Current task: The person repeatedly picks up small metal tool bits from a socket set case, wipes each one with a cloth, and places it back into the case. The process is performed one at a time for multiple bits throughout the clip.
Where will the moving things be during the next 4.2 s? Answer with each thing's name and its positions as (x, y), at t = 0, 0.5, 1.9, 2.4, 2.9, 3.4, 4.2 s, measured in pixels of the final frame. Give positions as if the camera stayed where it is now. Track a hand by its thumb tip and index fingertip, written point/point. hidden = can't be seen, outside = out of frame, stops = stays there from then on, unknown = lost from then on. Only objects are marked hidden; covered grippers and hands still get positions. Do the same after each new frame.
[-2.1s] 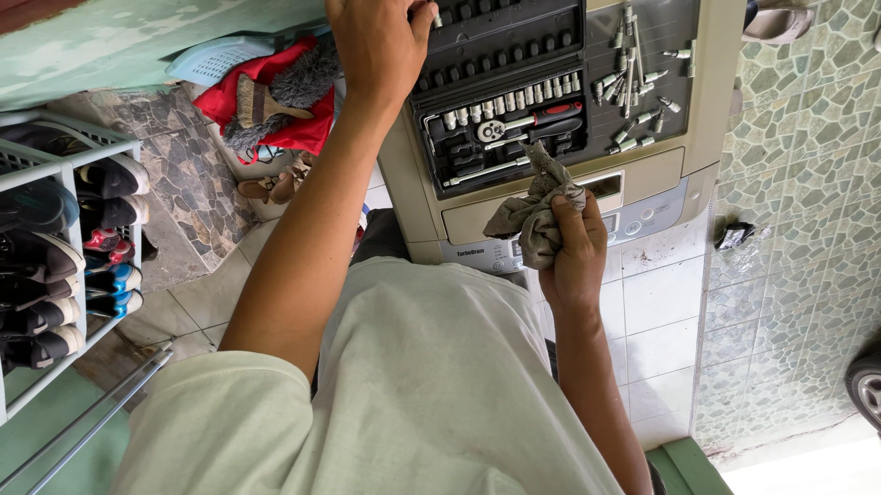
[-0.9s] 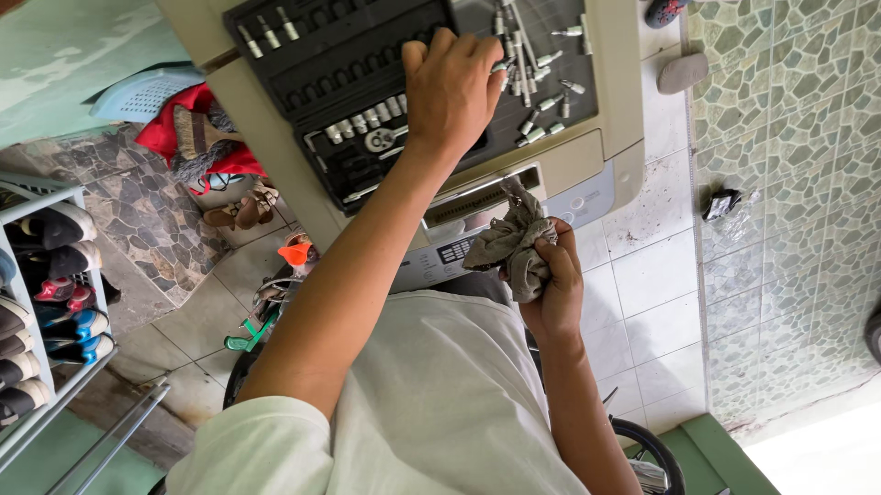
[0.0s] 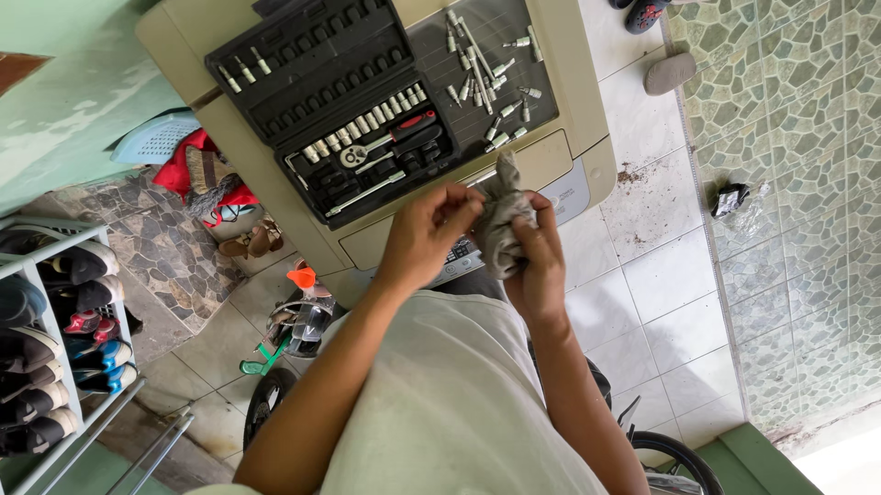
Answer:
gray cleaning cloth: (502, 220) (419, 284) (342, 324) (337, 289) (328, 234) (339, 208) (332, 245)
small silver socket bit: (483, 201) hidden (306, 312) (306, 257) (304, 229) (303, 201) hidden
left hand: (473, 208)/(477, 202) (395, 279)/(394, 276) (301, 308)/(307, 299) (298, 266)/(305, 251) (315, 222)/(313, 216) (300, 210)/(295, 188) (303, 238)/(302, 221)
right hand: (519, 224)/(516, 196) (435, 253)/(427, 244) (339, 296)/(346, 284) (329, 257)/(340, 254) (334, 211)/(343, 205) (364, 213)/(347, 186) (329, 245)/(342, 225)

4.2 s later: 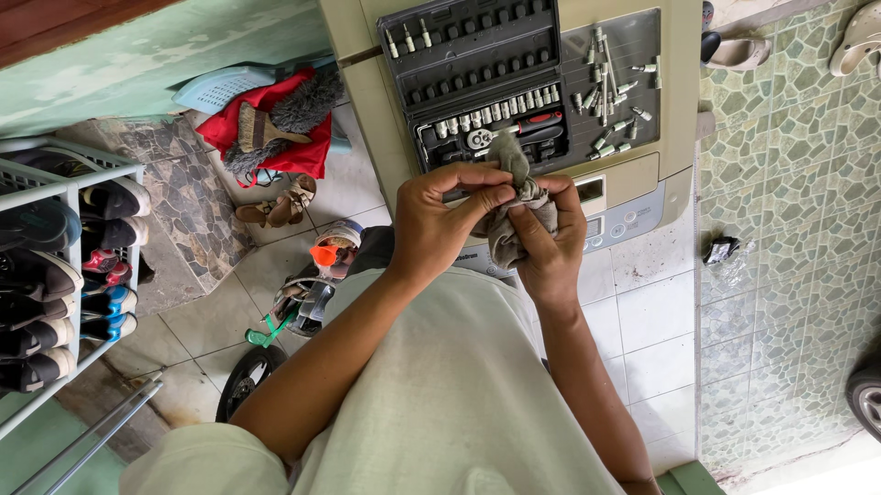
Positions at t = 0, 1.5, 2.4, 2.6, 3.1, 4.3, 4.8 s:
gray cleaning cloth: (516, 203) (502, 162) (501, 163) (504, 163) (503, 164) (513, 167) (554, 193)
small silver socket bit: (409, 40) (409, 40) (409, 40) (409, 40) (411, 34) (462, 26) (460, 34)
small silver socket bit: hidden (440, 17) (438, 23) (440, 36) stops
left hand: (506, 191)/(504, 175) (442, 6)/outside (447, 29)/(437, 27) (410, 24)/(399, 7) (418, 27)/(405, 26) (463, 11)/(452, 7) (558, 78)/(556, 62)
right hand: (519, 202)/(527, 187) (521, 157)/(524, 151) (521, 157)/(522, 151) (522, 156)/(524, 149) (522, 158)/(524, 151) (532, 160)/(533, 153) (574, 201)/(573, 185)

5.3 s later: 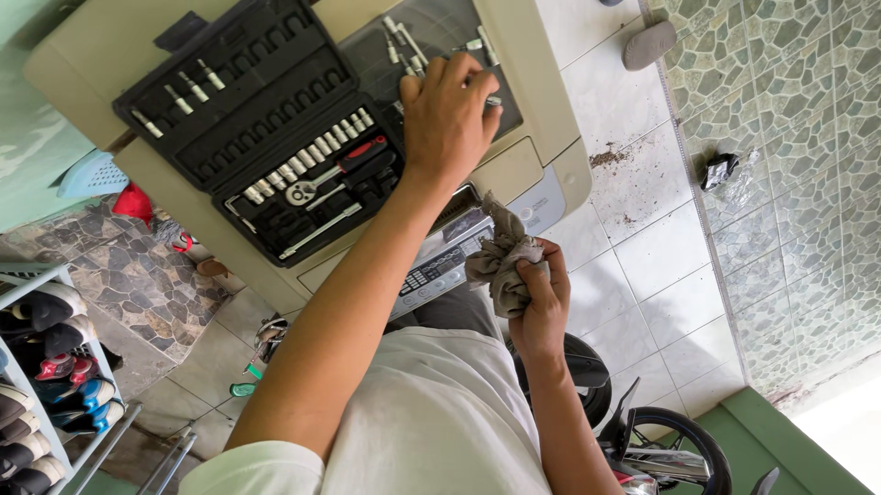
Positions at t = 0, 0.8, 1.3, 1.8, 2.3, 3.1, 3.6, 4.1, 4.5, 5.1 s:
gray cleaning cloth: (504, 258) (449, 279) (359, 326) (360, 345) (334, 352) (326, 333) (311, 346) (326, 310) (320, 288) (337, 276)
small silver socket bit: (491, 100) (412, 226) (356, 315) (336, 345) (317, 332) (310, 324) (306, 319) (303, 297) (177, 141) (171, 103)
left hand: (496, 107)/(489, 93) (429, 292)/(438, 284) (350, 332)/(339, 320) (319, 358)/(304, 356) (308, 359)/(295, 338) (283, 344)/(268, 315) (277, 340)/(274, 330) (278, 316)/(269, 308) (157, 138)/(131, 136) (174, 105)/(120, 104)
right hand: (526, 261)/(526, 244) (454, 283)/(458, 253) (375, 327)/(358, 299) (372, 316)/(349, 302) (339, 331)/(336, 316) (322, 313)/(328, 310) (317, 324)/(297, 300) (318, 294)/(325, 291) (324, 275)/(330, 277) (344, 263)/(347, 266)

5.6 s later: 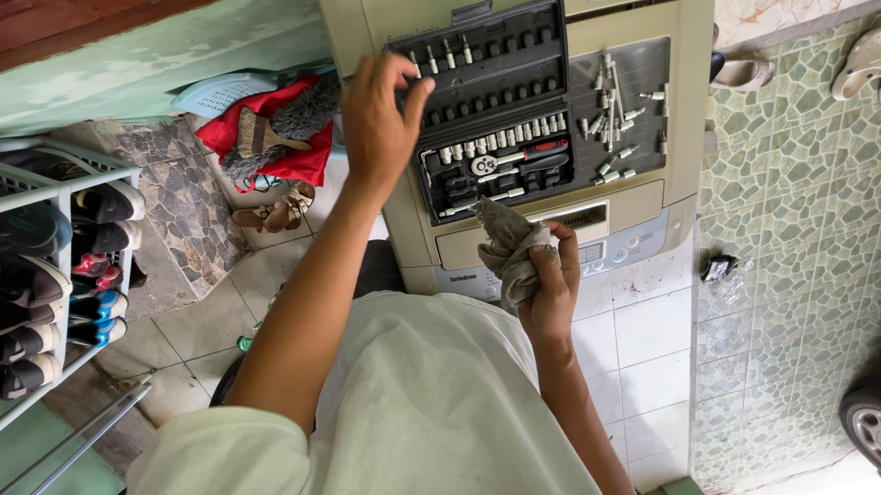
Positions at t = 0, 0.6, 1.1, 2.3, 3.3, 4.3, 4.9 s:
gray cleaning cloth: (513, 250) (595, 278) (668, 278) (623, 309) (514, 355) (498, 344) (538, 289)
small silver socket bit: (606, 166) (606, 166) (605, 167) hidden hidden hidden (510, 277)
left hand: (437, 81)/(412, 77) (586, 205)/(590, 198) (626, 170)/(633, 151) (637, 305)/(639, 297) (521, 362)/(510, 354) (480, 326)/(475, 321) (509, 305)/(510, 295)
right hand: (540, 249)/(542, 228) (633, 274)/(610, 250) (701, 275)/(679, 254) (620, 303)/(621, 289) (541, 322)/(521, 316) (485, 325)/(494, 310) (565, 283)/(536, 259)

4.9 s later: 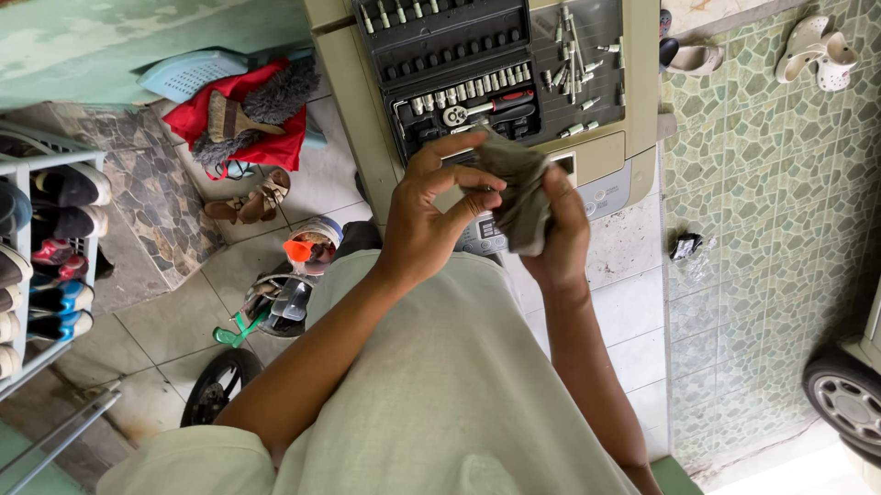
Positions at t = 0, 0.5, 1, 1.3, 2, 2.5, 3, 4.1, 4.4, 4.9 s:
gray cleaning cloth: (520, 193) (495, 189) (518, 145) (535, 145) (540, 153) (587, 189) (655, 195) (657, 196) (657, 198) (663, 200)
small silver socket bit: (493, 191) (490, 161) (466, 45) (447, 4) outside (458, 14) stops
left hand: (493, 199)/(493, 187) (484, 165)/(487, 150) (468, 27)/(459, 19) outside outside (562, 21)/(570, 7) (573, 58)/(585, 43) (586, 99)/(584, 76) (586, 102)/(587, 81) (595, 99)/(591, 90)
right hand: (547, 180)/(518, 164) (500, 155)/(501, 174) (553, 121)/(536, 125) (571, 121)/(552, 130) (568, 135)/(555, 134) (621, 180)/(610, 167) (686, 189)/(675, 177) (687, 189)/(676, 178) (688, 191)/(676, 179) (694, 194)/(683, 184)

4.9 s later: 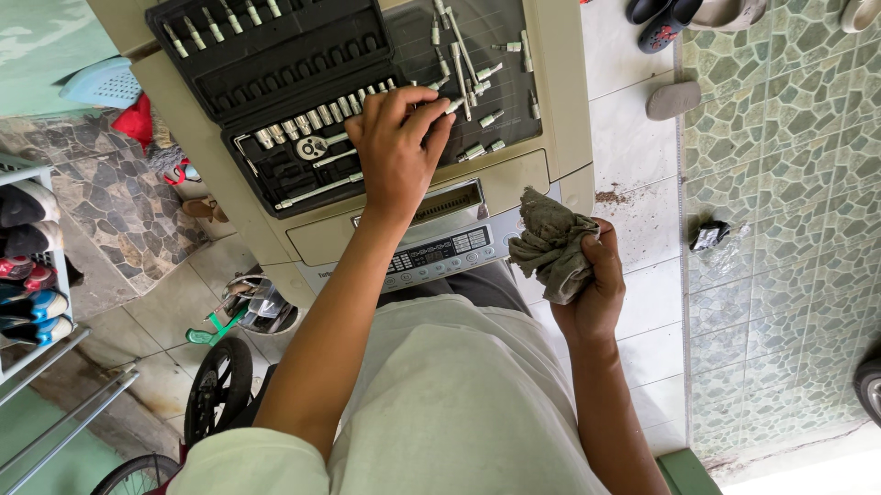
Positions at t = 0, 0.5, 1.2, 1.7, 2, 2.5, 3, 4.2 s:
gray cleaning cloth: (553, 245) (526, 251) (355, 322) (272, 343) (261, 314) (245, 293) (222, 277) (233, 273)
small silver socket bit: (453, 106) (479, 240) (304, 339) (205, 352) (195, 313) (168, 278) (178, 280) (145, 227)
left hand: (455, 118)/(445, 107) (472, 261)/(469, 240) (305, 357)/(292, 347) (214, 368)/(185, 344) (200, 343)/(179, 315) (174, 292)/(150, 276) (176, 277)/(155, 271) (147, 239)/(138, 246)
right hand: (591, 240)/(581, 224) (579, 259)/(540, 209) (357, 292)/(353, 297) (263, 317)/(269, 313) (256, 276)/(258, 279) (246, 269)/(240, 240) (227, 272)/(227, 229) (256, 220)/(224, 217)

